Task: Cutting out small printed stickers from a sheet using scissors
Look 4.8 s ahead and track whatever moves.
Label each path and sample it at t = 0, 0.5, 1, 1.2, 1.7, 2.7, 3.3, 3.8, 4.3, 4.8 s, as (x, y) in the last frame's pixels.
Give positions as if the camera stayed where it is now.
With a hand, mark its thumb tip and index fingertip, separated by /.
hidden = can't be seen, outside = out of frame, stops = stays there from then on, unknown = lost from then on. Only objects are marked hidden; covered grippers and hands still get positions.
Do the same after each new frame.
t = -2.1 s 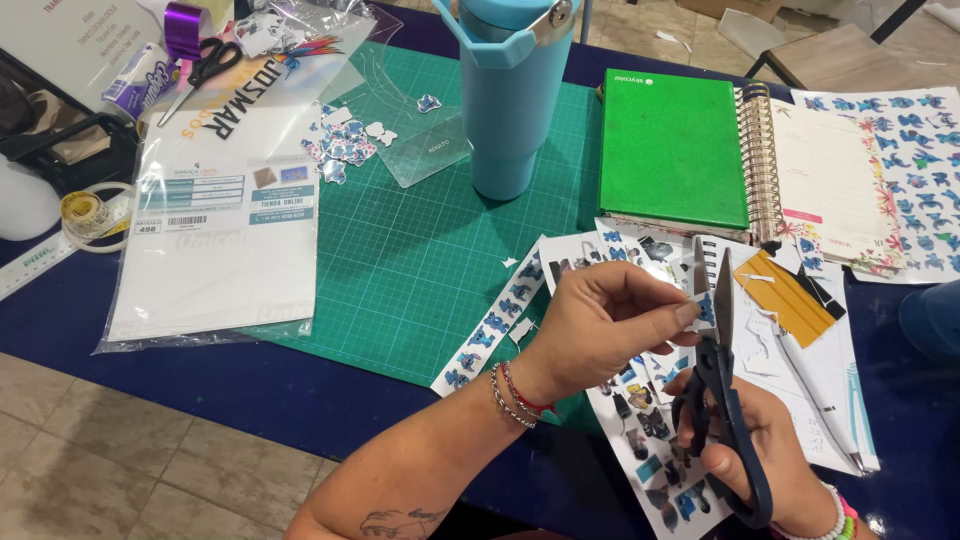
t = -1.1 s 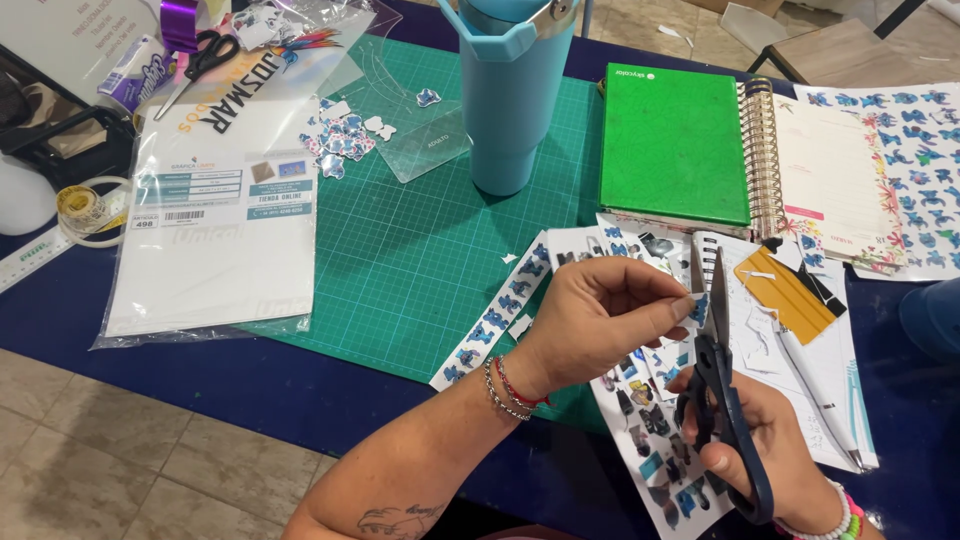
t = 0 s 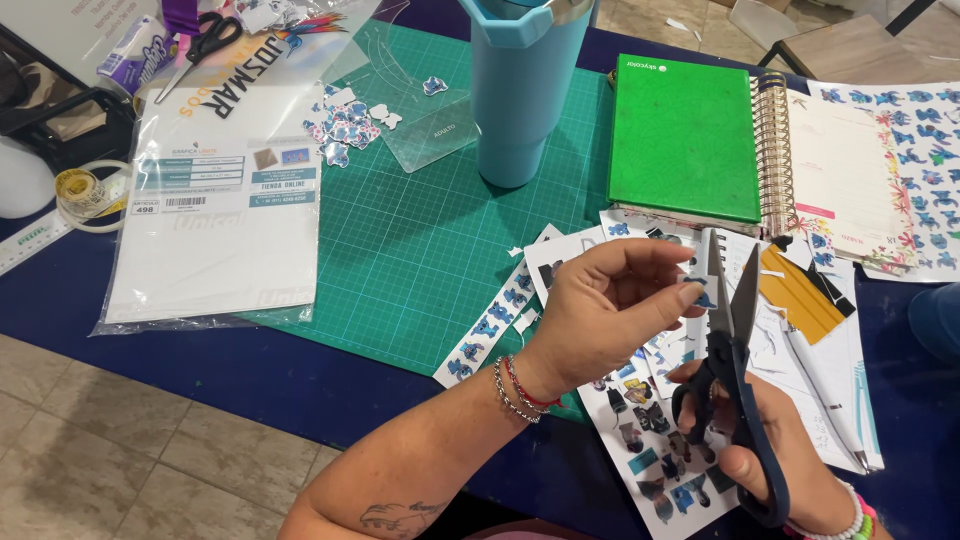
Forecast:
small blue character sticker: (701, 293) (703, 291) (704, 297) (707, 296) (704, 291) (709, 300) (716, 309) (723, 313) (707, 307) (696, 292)
left hand: (692, 296)/(688, 262) (693, 297)/(694, 280) (693, 300)/(696, 280) (693, 303)/(701, 272) (693, 297)/(687, 277) (692, 304)/(688, 293) (704, 315)/(708, 290) (704, 319)/(703, 303) (693, 307)/(690, 289) (697, 315)/(682, 281)
right hand: (730, 452)/(683, 383) (725, 464)/(682, 399) (722, 463)/(685, 403) (726, 464)/(681, 396) (721, 455)/(678, 392) (725, 461)/(680, 399) (729, 462)/(689, 409) (721, 462)/(696, 407) (719, 462)/(696, 413) (716, 458)/(705, 421)

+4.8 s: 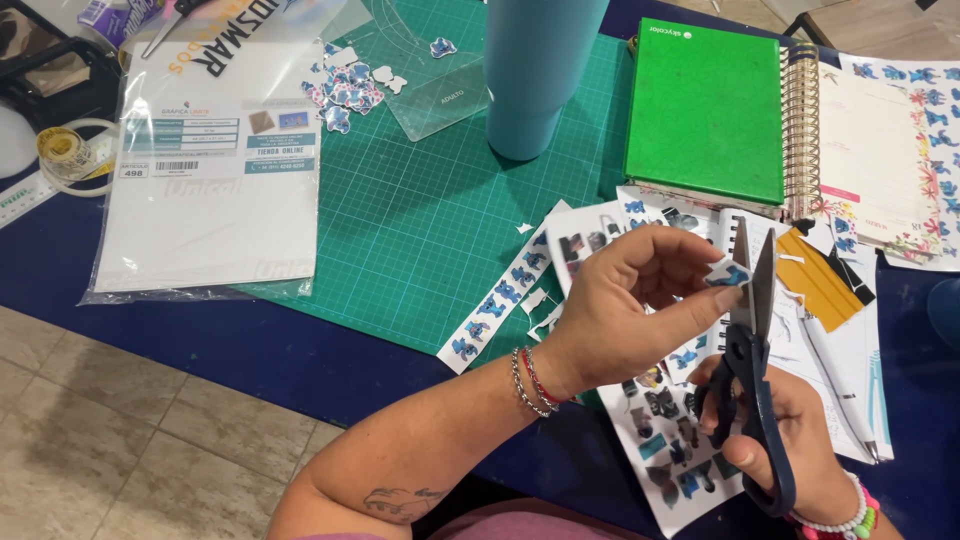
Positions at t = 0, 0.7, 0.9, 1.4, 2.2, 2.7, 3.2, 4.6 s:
left hand: (728, 299)/(713, 262) (721, 292)/(727, 269) (723, 291)/(728, 265) (720, 290)/(722, 266) stops
right hand: (735, 447)/(721, 407) (737, 444)/(717, 395) (737, 446)/(722, 397) (733, 443)/(721, 405) (736, 445)/(722, 403) (732, 444)/(729, 410) (738, 453)/(701, 395) (739, 457)/(693, 392)

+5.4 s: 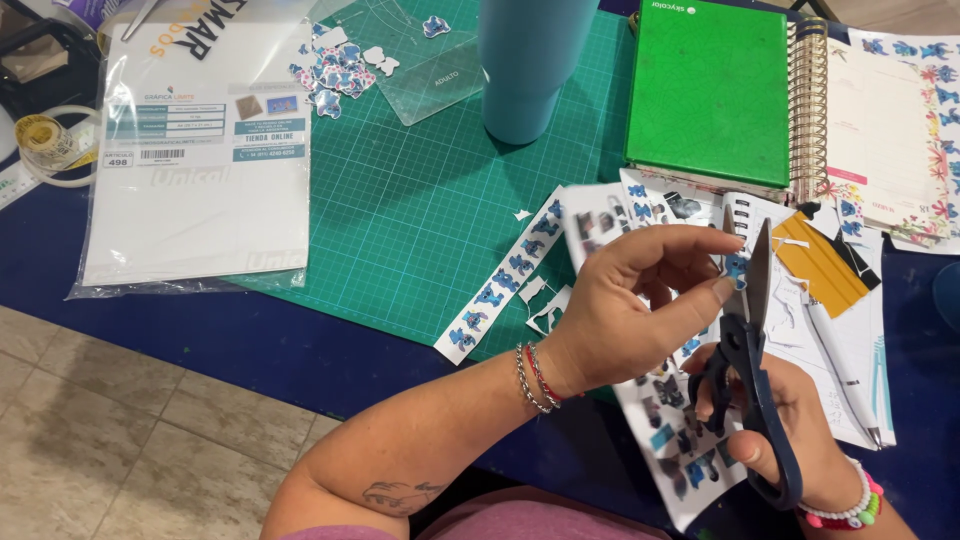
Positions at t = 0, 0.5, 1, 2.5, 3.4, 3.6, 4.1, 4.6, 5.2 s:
large navy-handled scissors: (741, 345) (746, 347) (746, 346) (744, 345) (731, 317) (708, 311) (787, 308) (904, 305) (909, 301)
small blue character sticker: (737, 270) (744, 279) (748, 289) (730, 280) (648, 179) hidden hidden hidden hidden
short strip of blue character stickers: hidden hidden hidden hidden hidden hidden hidden (750, 298) (697, 290)
left hand: (724, 287)/(734, 251) (728, 282)/(722, 271) (733, 298)/(721, 289) (717, 275)/(703, 258) (646, 198)/(646, 169) (401, 72)/(397, 64) (431, 64)/(442, 49) (762, 359)/(730, 271) (669, 320)/(665, 305)
right hand: (743, 445)/(717, 392) (743, 445)/(704, 383) (740, 442)/(706, 392) (733, 441)/(719, 395) (707, 394)/(685, 353) (701, 339)/(655, 321) (748, 372)/(734, 327) (853, 348)/(838, 321) (855, 352)/(843, 322)

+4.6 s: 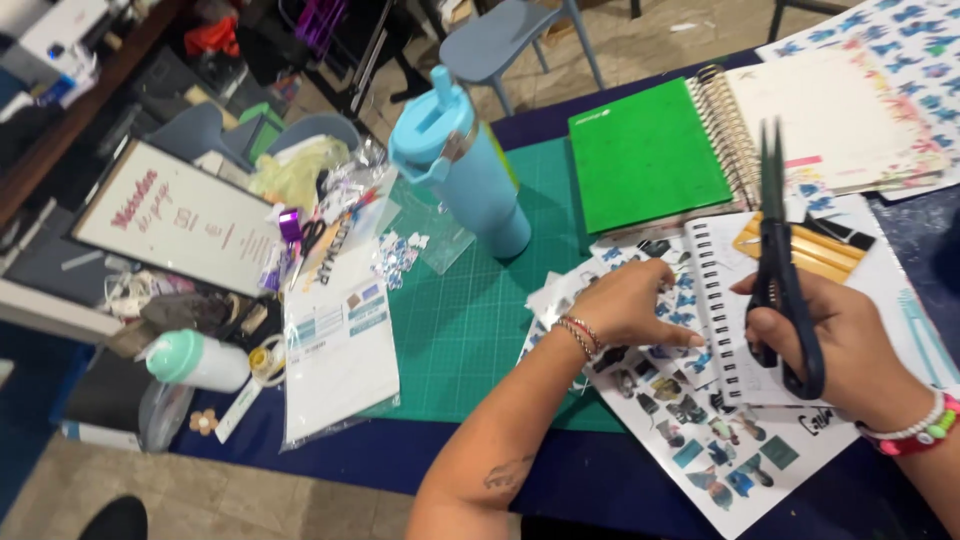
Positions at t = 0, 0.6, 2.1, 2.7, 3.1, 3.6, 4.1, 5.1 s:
large navy-handled scissors: (775, 262) (781, 257) (756, 368) (750, 373) (745, 372) (743, 375) (737, 385) (735, 319)
short strip of blue character stickers: (682, 300) (645, 309) (624, 286) (631, 298) (627, 299) (634, 304) (639, 324) (644, 335)
left hand: (700, 346)/(670, 284) (633, 339)/(625, 329) (621, 341)/(624, 289) (626, 348)/(629, 297) (625, 349)/(623, 299) (621, 356)/(627, 305) (617, 370)/(634, 323) (603, 327)/(608, 303)
right hand: (750, 311)/(742, 293) (755, 314)/(748, 293) (790, 422)/(756, 397) (788, 428)/(745, 402) (791, 429)/(753, 406) (794, 433)/(758, 410) (788, 443)/(766, 424) (778, 394)/(738, 361)

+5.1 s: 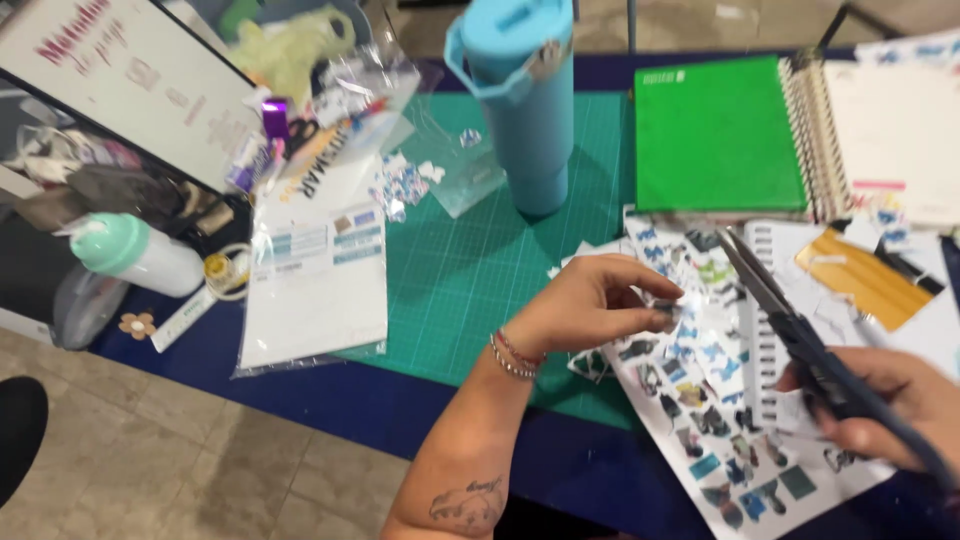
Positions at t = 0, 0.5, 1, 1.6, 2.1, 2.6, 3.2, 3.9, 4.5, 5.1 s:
large navy-handled scissors: (802, 342) (763, 348) (747, 354) stops
small blue character sticker: (667, 310) (715, 270) (714, 294) (706, 296) (706, 296) (699, 294) (683, 284) (698, 291) (695, 289) (702, 298)
left hand: (669, 323)/(679, 297) (712, 269)/(711, 257) (711, 295)/(699, 292) (701, 299)/(687, 287) (704, 302)/(683, 294) (699, 299)/(682, 289) (678, 282)/(674, 267) (696, 298)/(689, 277) (691, 297)/(688, 279) (698, 303)/(687, 293)
right hand: (841, 433)/(787, 385) (767, 438)/(713, 366) (744, 436)/(719, 404) (736, 435)/(722, 391) (735, 437)/(704, 373) (736, 428)/(727, 411) (730, 423)/(724, 409) (730, 438)/(729, 407) (743, 439)/(741, 402) (738, 442)/(713, 389)

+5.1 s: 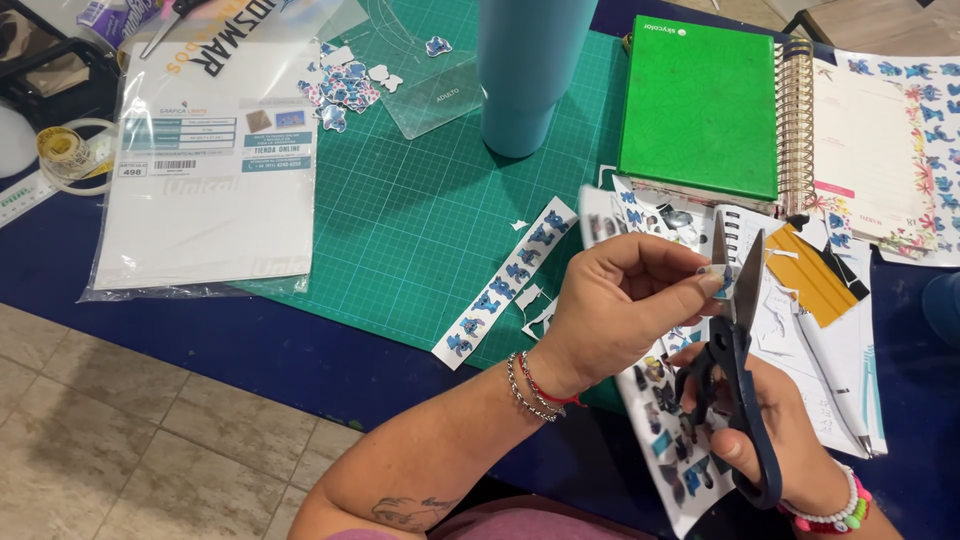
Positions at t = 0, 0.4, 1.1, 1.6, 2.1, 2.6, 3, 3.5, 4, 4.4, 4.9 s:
right hand: (721, 437)/(683, 373) (722, 434)/(706, 401) (730, 439)/(695, 376) (728, 439)/(712, 396) (725, 439)/(709, 393) (730, 440)/(709, 386) (732, 440)/(708, 384) (729, 439)/(706, 398) (738, 446)/(688, 383) (732, 447)/(685, 376) (729, 444)/(690, 377)

